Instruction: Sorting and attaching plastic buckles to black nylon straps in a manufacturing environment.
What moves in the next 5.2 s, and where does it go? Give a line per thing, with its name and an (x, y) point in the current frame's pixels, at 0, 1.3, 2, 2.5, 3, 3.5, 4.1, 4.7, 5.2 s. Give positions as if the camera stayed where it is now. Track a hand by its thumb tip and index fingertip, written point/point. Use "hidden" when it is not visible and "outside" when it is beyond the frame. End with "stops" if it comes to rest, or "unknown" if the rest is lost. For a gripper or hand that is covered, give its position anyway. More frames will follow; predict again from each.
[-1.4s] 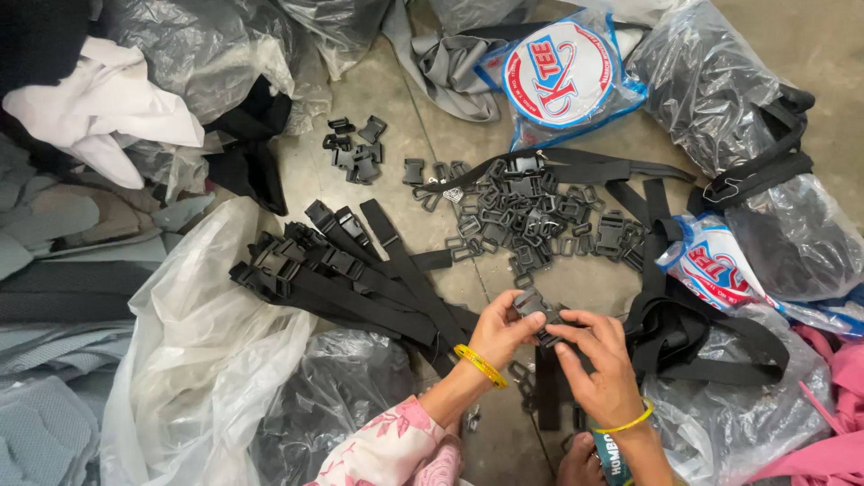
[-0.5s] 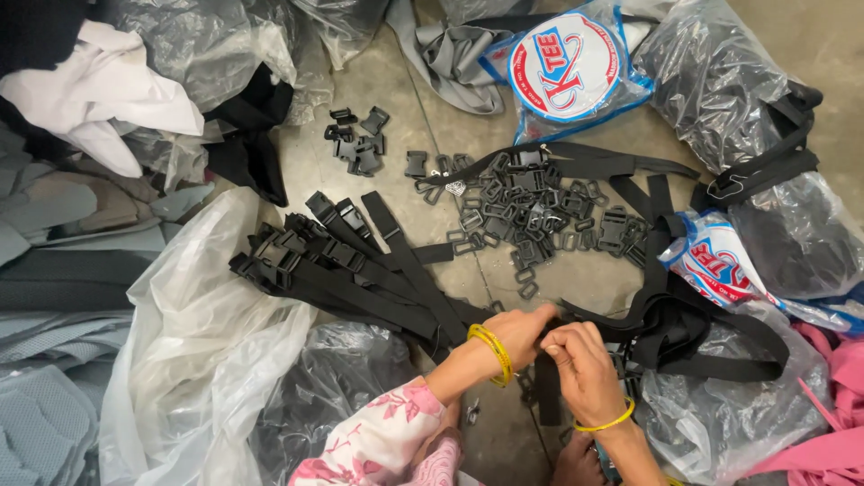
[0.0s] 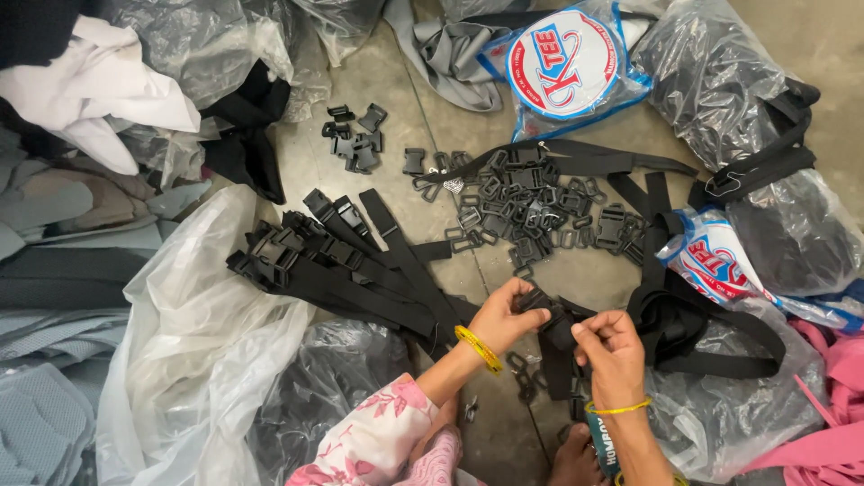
black nylon strap with buckle: (556, 331) (561, 335) (452, 293) (393, 240) hidden hidden hidden hidden hidden
bundle of black buckled straps: (343, 270) (343, 270) (343, 270) (343, 270) (361, 241) (489, 238) (441, 249) (442, 208) (439, 216)
left hand: (546, 314)/(538, 300) (541, 331)/(537, 297) (372, 233)/(369, 217) (310, 276)/(285, 274) (411, 256)/(373, 248) (484, 290)/(485, 284) (395, 299)/(364, 282) (388, 253)/(371, 235) (420, 296)/(395, 283)
right hand: (579, 327)/(594, 325) (536, 342)/(560, 317) (505, 355)/(506, 319) (422, 299)/(431, 252) (417, 272)/(427, 258) (536, 275)/(539, 248) (468, 280)/(468, 244) (447, 249)/(422, 222) (418, 283)/(410, 262)

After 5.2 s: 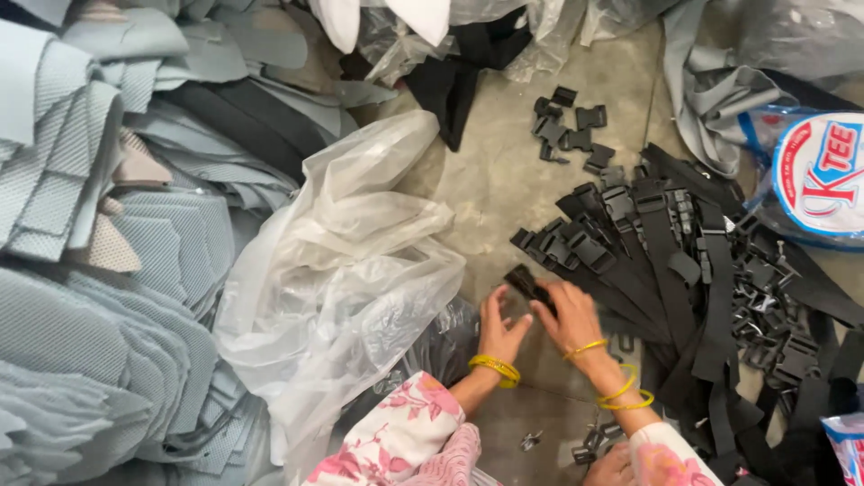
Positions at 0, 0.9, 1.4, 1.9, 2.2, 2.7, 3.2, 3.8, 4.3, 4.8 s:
black nylon strap with buckle: (532, 289) (530, 334) (536, 345) hidden hidden hidden hidden hidden hidden hidden
black nylon strap with buckle: hidden (561, 258) (567, 263) (522, 317) hidden hidden hidden hidden hidden hidden
black nylon strap with buckle: (537, 250) (537, 250) (537, 250) (537, 250) (539, 257) (533, 290) (531, 322) hidden hidden hidden
black nylon strap with buckle: hidden hidden hidden (571, 244) (571, 244) (571, 244) (571, 244) (571, 244) (558, 264) (533, 291)
left hand: (528, 318)/(508, 289) (524, 312)/(510, 290) (517, 305)/(519, 283) (523, 307)/(520, 285) (519, 305)/(522, 292) (518, 305)/(514, 287) (528, 307)/(522, 288) (534, 313)/(529, 291) (536, 312)/(526, 291) (543, 321)/(550, 298)
right hand: (538, 306)/(541, 282) (537, 318)/(536, 306) (565, 275)/(577, 251) (527, 341)/(529, 317) (544, 272)/(553, 251) (544, 304)/(543, 283) (586, 260)/(605, 237) (557, 306)/(552, 292) (566, 279)/(574, 267) (576, 299)/(570, 281)

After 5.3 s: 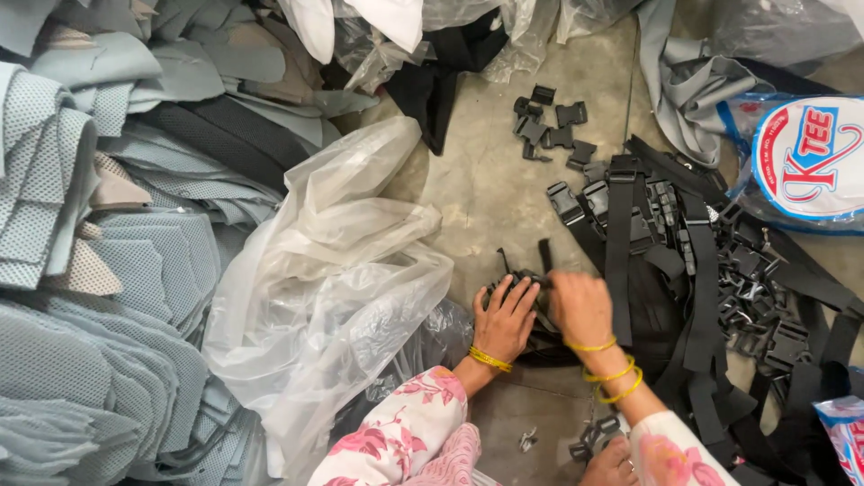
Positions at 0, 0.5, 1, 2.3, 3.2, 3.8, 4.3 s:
left hand: (533, 314)/(537, 287) (525, 320)/(548, 294) stops
right hand: (556, 292)/(553, 280) (545, 305)/(543, 278) (575, 267)/(569, 242) (605, 196)/(626, 186) (566, 307)/(554, 292) (631, 375)/(611, 343) (583, 273)/(594, 249)

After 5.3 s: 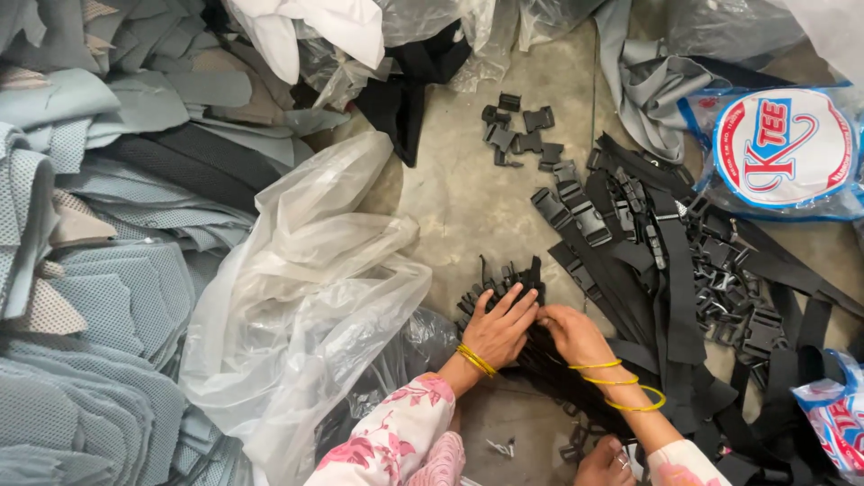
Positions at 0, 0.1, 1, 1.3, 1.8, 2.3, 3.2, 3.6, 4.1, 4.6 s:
black nylon strap with buckle: (553, 211) (553, 211) (553, 211) (553, 211) (553, 211) (553, 211) (553, 211) (577, 241) (539, 284) (538, 292)
left hand: (523, 331)/(535, 303) (524, 330)/(535, 303) (518, 327)/(537, 299) (517, 327)/(530, 299) (520, 326)/(533, 297) (519, 316)/(523, 291) (523, 318)/(532, 284) (524, 315)/(523, 293) (523, 313)/(516, 278) (524, 311)/(501, 268)
right hand: (551, 322)/(544, 313) (560, 314)/(549, 304) (546, 312)/(550, 285) (522, 332)/(535, 287) (537, 309)/(541, 276) (542, 310)/(534, 296) (532, 308)/(529, 298) (571, 259)/(578, 240) (535, 302)/(536, 286) (548, 311)/(543, 301)

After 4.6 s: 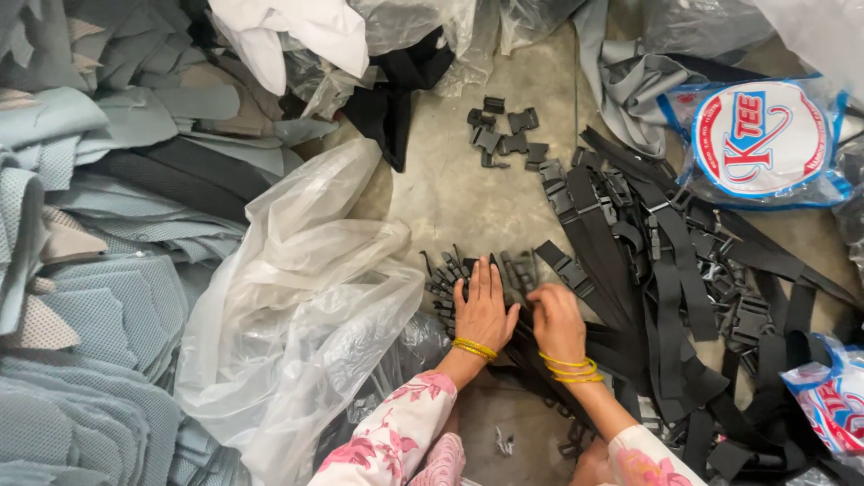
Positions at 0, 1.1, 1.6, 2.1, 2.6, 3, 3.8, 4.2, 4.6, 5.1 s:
black nylon strap with buckle: (568, 271) (529, 280) hidden hidden hidden hidden hidden hidden hidden hidden
black nylon strap with buckle: hidden hidden hidden (555, 205) (557, 209) (534, 234) (518, 268) hidden hidden hidden
black nylon strap with buckle: hidden hidden hidden hidden (549, 178) (549, 178) (549, 178) (531, 209) (523, 203) (536, 283)
left hand: (518, 306)/(493, 264) (523, 313)/(523, 277) (522, 315)/(533, 295) (525, 318)/(527, 283) (527, 317)/(526, 295) (526, 316)/(528, 291) (528, 319)/(532, 290) (528, 313)/(529, 289) (528, 313)/(528, 290) (524, 317)/(535, 283)
right hand: (540, 304)/(535, 295) (530, 304)/(530, 288) (587, 228)/(593, 216) (537, 283)/(537, 272) (559, 233)/(571, 208) (540, 249)/(546, 236) (548, 231)/(552, 211) (547, 212)/(552, 203) (521, 213)/(537, 205) (537, 301)/(534, 295)

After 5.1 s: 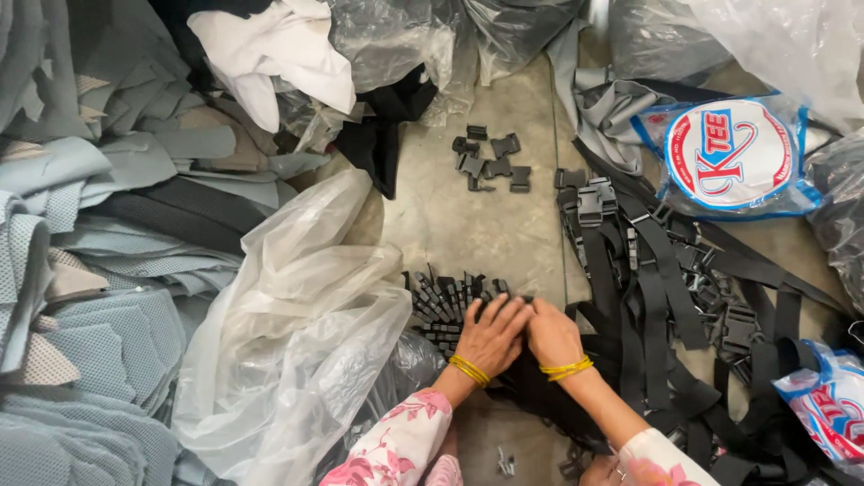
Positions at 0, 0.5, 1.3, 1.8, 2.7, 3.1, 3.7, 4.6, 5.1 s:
black nylon strap with buckle: (590, 207) (585, 210) (589, 258) (589, 260) (527, 290) (525, 293) hidden hidden hidden
left hand: (517, 337)/(525, 303) (516, 340)/(521, 321) (517, 340)/(523, 300) (516, 343)/(525, 319) (516, 346)/(526, 320) (512, 347)/(533, 311) (517, 348)/(534, 315) (516, 352)/(537, 325) (516, 351)/(537, 325)
right hand: (530, 320)/(527, 315) (570, 229)/(598, 209) (538, 315)/(530, 304) (584, 281)/(590, 264) (547, 299)/(545, 287) (539, 322)/(537, 320) (561, 242)/(578, 222) (596, 288)/(600, 279) (655, 271)/(658, 259)

